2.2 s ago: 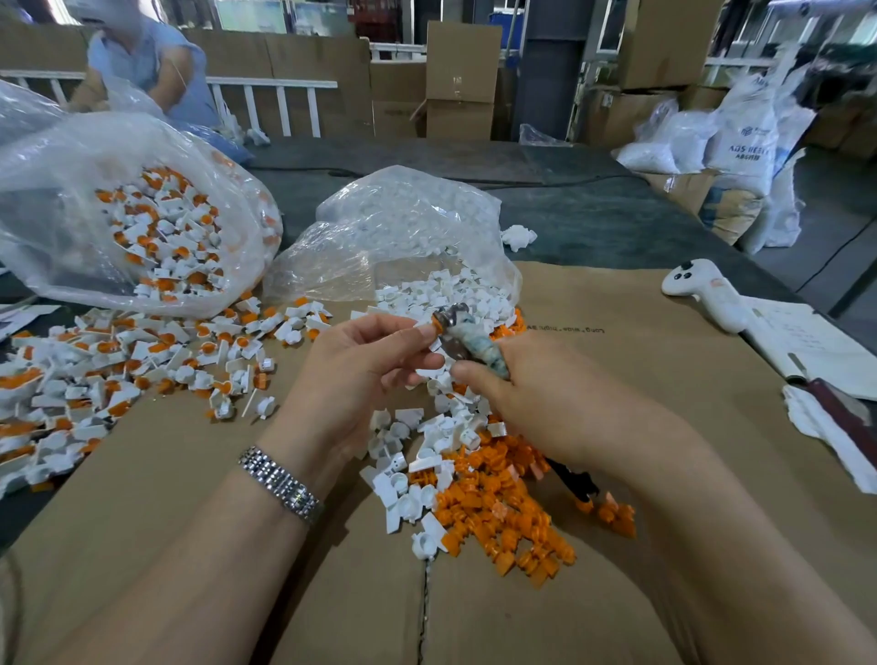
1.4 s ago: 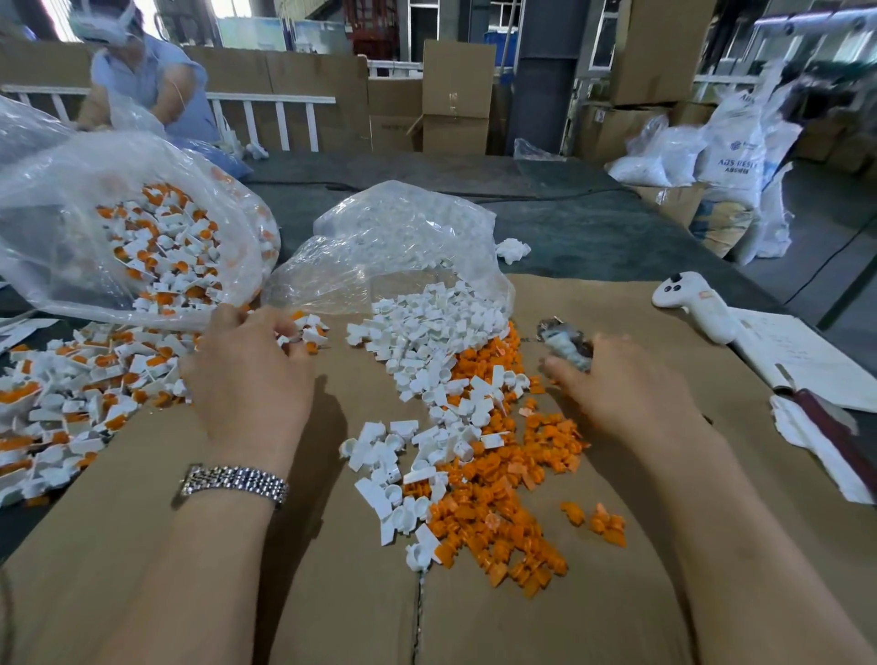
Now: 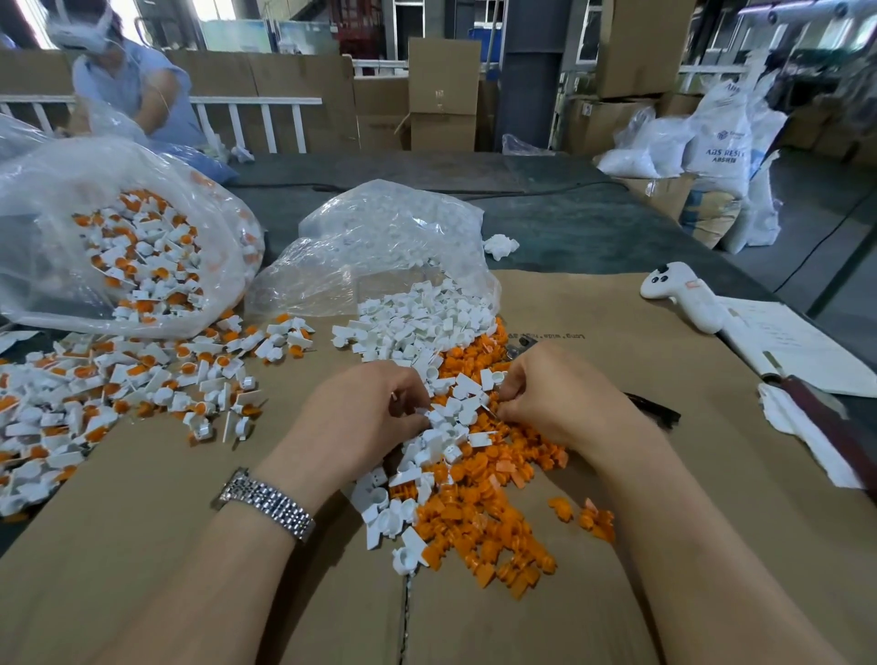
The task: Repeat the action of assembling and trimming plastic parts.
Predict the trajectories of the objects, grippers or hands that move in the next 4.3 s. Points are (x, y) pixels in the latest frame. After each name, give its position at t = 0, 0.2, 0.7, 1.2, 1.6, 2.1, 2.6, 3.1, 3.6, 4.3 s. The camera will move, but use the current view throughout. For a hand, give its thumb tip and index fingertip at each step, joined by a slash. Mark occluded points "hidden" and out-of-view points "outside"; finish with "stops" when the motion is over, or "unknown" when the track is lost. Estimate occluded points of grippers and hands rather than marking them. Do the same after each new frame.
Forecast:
cutting pliers with wrapped handle: (523, 347) (523, 347) (523, 347) (523, 347) (523, 347) (523, 347) (523, 347) (523, 347) (523, 347) (539, 359)
small white plastic part: (423, 407) (424, 400) (428, 365) (435, 366) (434, 349) (437, 361) (434, 361) (433, 363) (432, 361) (421, 363)
small orange plastic part: hidden (500, 374) (446, 359) (443, 358) (443, 351) (445, 350) (447, 353) (449, 355) (449, 356) (428, 352)
left hand: (432, 409)/(428, 403) (428, 396)/(416, 397) (428, 378)/(425, 366) (442, 376)/(434, 359) (426, 365)/(433, 349) (440, 365)/(437, 345) (435, 363)/(440, 343) (432, 368)/(441, 342) (435, 358)/(433, 352) (423, 359)/(421, 351)
right hand: (500, 409)/(513, 405) (501, 374)/(500, 368) (459, 358)/(447, 351) (452, 361)/(445, 356) (452, 352)/(444, 347) (451, 351)/(446, 340) (448, 366)/(444, 341) (450, 371)/(446, 345) (448, 371)/(447, 347) (508, 363)/(547, 351)

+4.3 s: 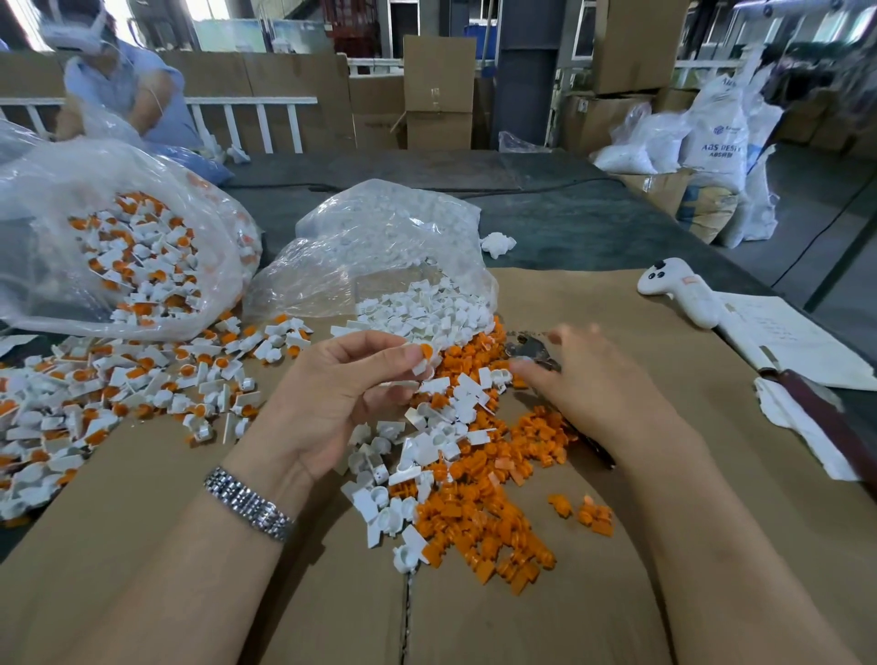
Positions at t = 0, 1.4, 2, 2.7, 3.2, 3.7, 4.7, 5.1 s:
cutting pliers with wrapped handle: (537, 357) (449, 358) (518, 330) (528, 366) (632, 398) stops
small white plastic part: (419, 362) (412, 345) hidden hidden hidden hidden hidden hidden
small white plastic part: hidden hidden hidden (384, 431) (394, 371) (409, 365) (424, 363) (433, 365)
small orange plastic part: hidden hidden hidden hidden hidden hidden (474, 353) (458, 344)
left hand: (421, 358)/(419, 350) (410, 346)/(410, 347) (266, 329)/(270, 319) (380, 427)/(377, 427) (386, 374)/(395, 362) (407, 381)/(410, 359) (415, 382)/(425, 354) (418, 374)/(435, 353)
right hand: (506, 361)/(544, 349) (431, 376)/(452, 388) (497, 336)/(527, 358) (507, 380)/(552, 366) (500, 407)/(504, 401) (508, 402)/(507, 399) (486, 349)/(465, 348) (472, 339)/(462, 335)

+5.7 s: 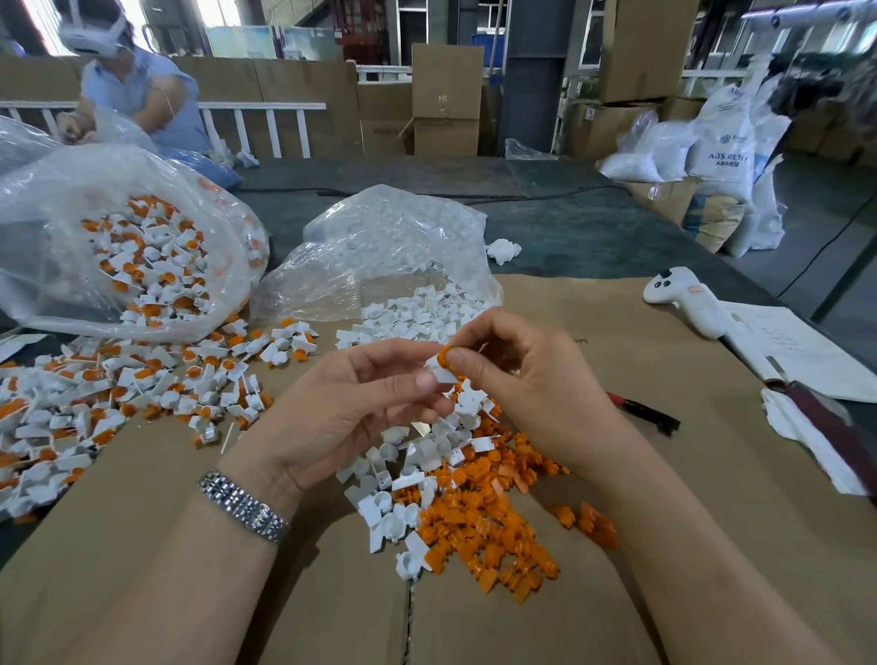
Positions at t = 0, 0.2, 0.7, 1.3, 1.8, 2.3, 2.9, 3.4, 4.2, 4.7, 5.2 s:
cutting pliers with wrapped handle: (639, 410) (639, 410) (639, 410) (639, 410) (639, 410) (639, 410) (543, 358) (478, 354) (455, 361) (545, 354) (533, 371)
small white plastic part: (438, 369) (428, 366) (431, 355) (431, 364) (433, 362) (422, 361) (416, 353) (409, 335) (400, 333) hidden hidden
small orange plastic part: (445, 357) (439, 355) (442, 351) (447, 363) (446, 364) (433, 364) (423, 348) (417, 331) (407, 329) hidden hidden
left hand: (431, 379)/(447, 358) (417, 360)/(444, 373) (428, 366)/(449, 361) (430, 372)/(454, 374) (439, 356)/(434, 364) (430, 372)/(424, 372) (420, 353)/(418, 355) (413, 338)/(412, 339) (401, 335)/(400, 339) (372, 374)/(366, 372) (401, 409)/(389, 424)
right hand: (451, 355)/(451, 353) (445, 354)/(448, 353) (444, 353)/(449, 353) (446, 379)/(442, 353) (442, 377)/(444, 350) (445, 384)/(448, 334) (541, 373)/(563, 392) (468, 377)/(499, 409) (431, 376)/(471, 410) (522, 362)/(558, 367) (511, 388)/(556, 371)

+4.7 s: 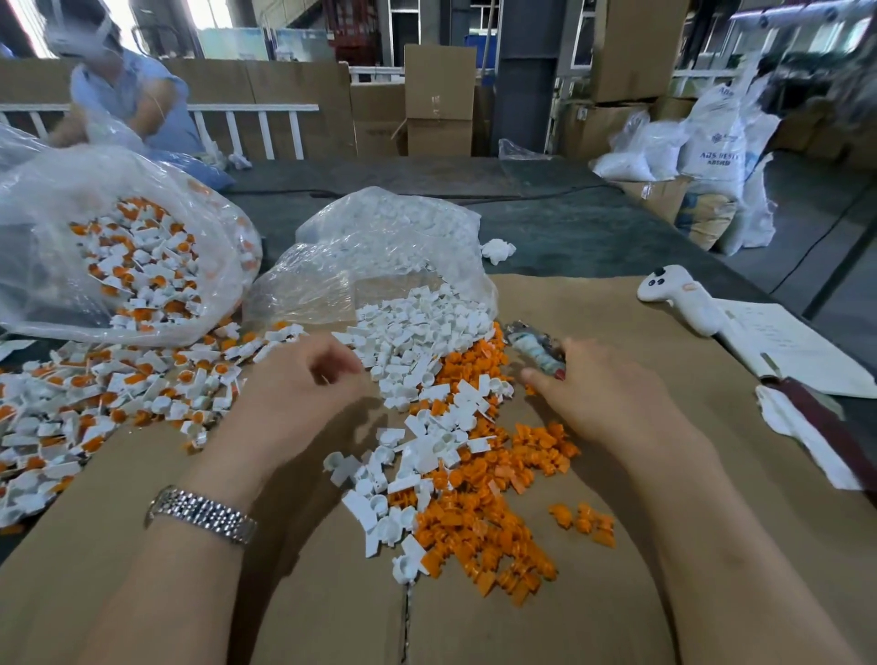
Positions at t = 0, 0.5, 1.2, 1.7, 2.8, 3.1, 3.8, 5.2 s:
cutting pliers with wrapped handle: (540, 354) (529, 371) (636, 410) (636, 410) (636, 410) (636, 410) (526, 373) (461, 369)
small white plastic part: hidden (392, 413) (419, 362) (430, 369) (425, 360) (426, 361) (412, 352) (406, 354)
small orange plastic part: hidden hidden (499, 375) (442, 361) (440, 357) (439, 357) (424, 355) (401, 346)
left hand: (366, 376)/(360, 374) (397, 411)/(384, 427) (404, 382)/(414, 360) (423, 384)/(426, 363) (428, 372)/(431, 344) (425, 365)/(431, 344) (420, 360)/(422, 346) (408, 351)/(411, 346)
right hand: (517, 362)/(554, 367) (507, 388)/(552, 370) (494, 375)/(494, 377) (445, 360)/(445, 360) (445, 367)/(433, 342) (448, 361)/(434, 339) (517, 391)/(557, 378) (436, 383)/(483, 411)

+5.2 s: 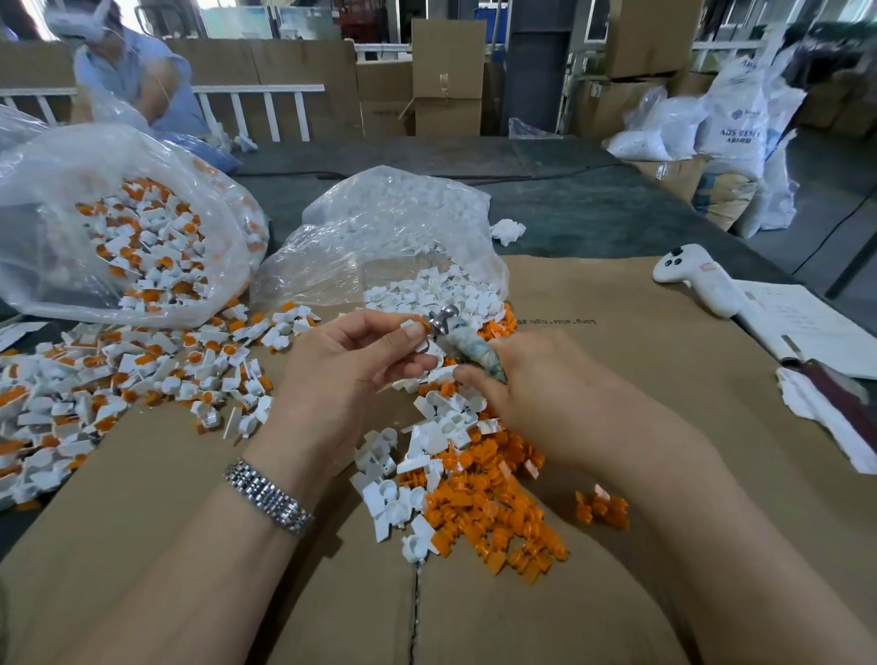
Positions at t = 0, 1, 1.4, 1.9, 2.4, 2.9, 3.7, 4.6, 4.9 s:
cutting pliers with wrapped handle: (471, 347) (699, 401) stops
small white plastic part: (415, 333) (435, 344) (446, 347) (437, 350) (436, 365) (430, 360) (440, 341) hidden hidden
small orange plastic part: (410, 325) (444, 345) (451, 342) (462, 339) (502, 369) (450, 348) (450, 336) hidden hidden
left hand: (417, 329)/(420, 325) (428, 340)/(431, 334) (443, 348)/(450, 345) (430, 339)/(440, 334) (430, 346)/(447, 350) (441, 366)/(454, 359) (455, 347)/(452, 356) (285, 340)/(271, 300) (390, 366)/(399, 354)
right hand: (445, 362)/(494, 391) (440, 348)/(467, 367) (449, 346)/(476, 380) (469, 322)/(467, 369) (497, 376)/(495, 368) (458, 344)/(455, 342) (458, 332)/(456, 333) (531, 381)/(532, 382) (521, 410)/(524, 402)

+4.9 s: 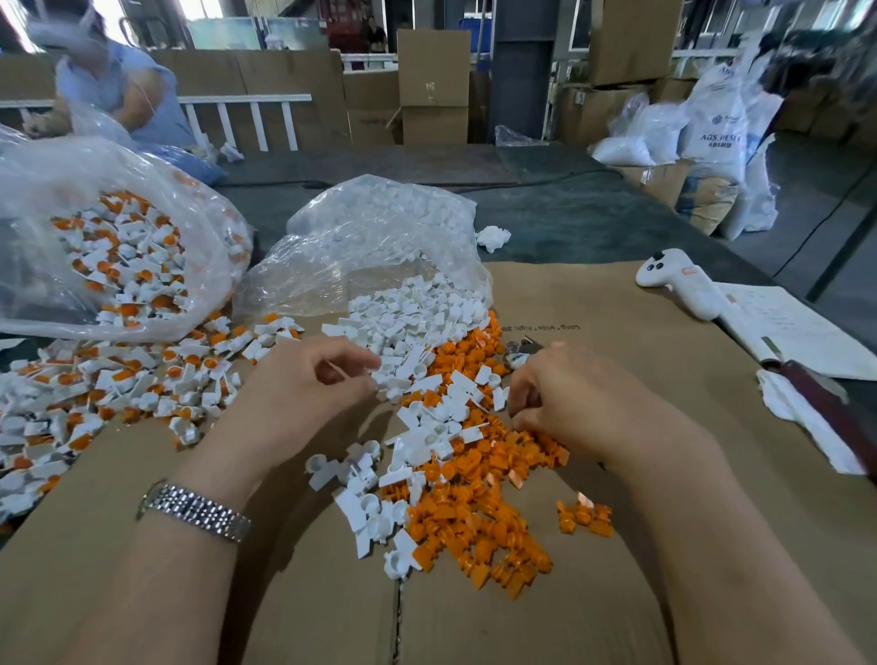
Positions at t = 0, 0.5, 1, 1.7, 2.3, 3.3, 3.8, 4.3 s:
small white plastic part: hidden (430, 404) (420, 367) (418, 355) (429, 356) (416, 346) (415, 343) (396, 343)
small orange plastic part: hidden (483, 370) (462, 358) (430, 350) (438, 350) (434, 344) (432, 341) (409, 348)
left hand: (373, 377)/(381, 365) (430, 410)/(429, 394) (418, 369)/(421, 365) (416, 353)/(427, 327) (424, 362)/(421, 339) (423, 362)/(423, 324) (413, 357)/(427, 333) (405, 353)/(409, 337)
right hand: (506, 419)/(509, 410) (475, 373)/(470, 361) (462, 357)/(463, 352) (443, 347)/(438, 342) (446, 346)/(441, 342) (433, 358)/(429, 333) (434, 353)/(427, 325) (483, 351)/(505, 321)

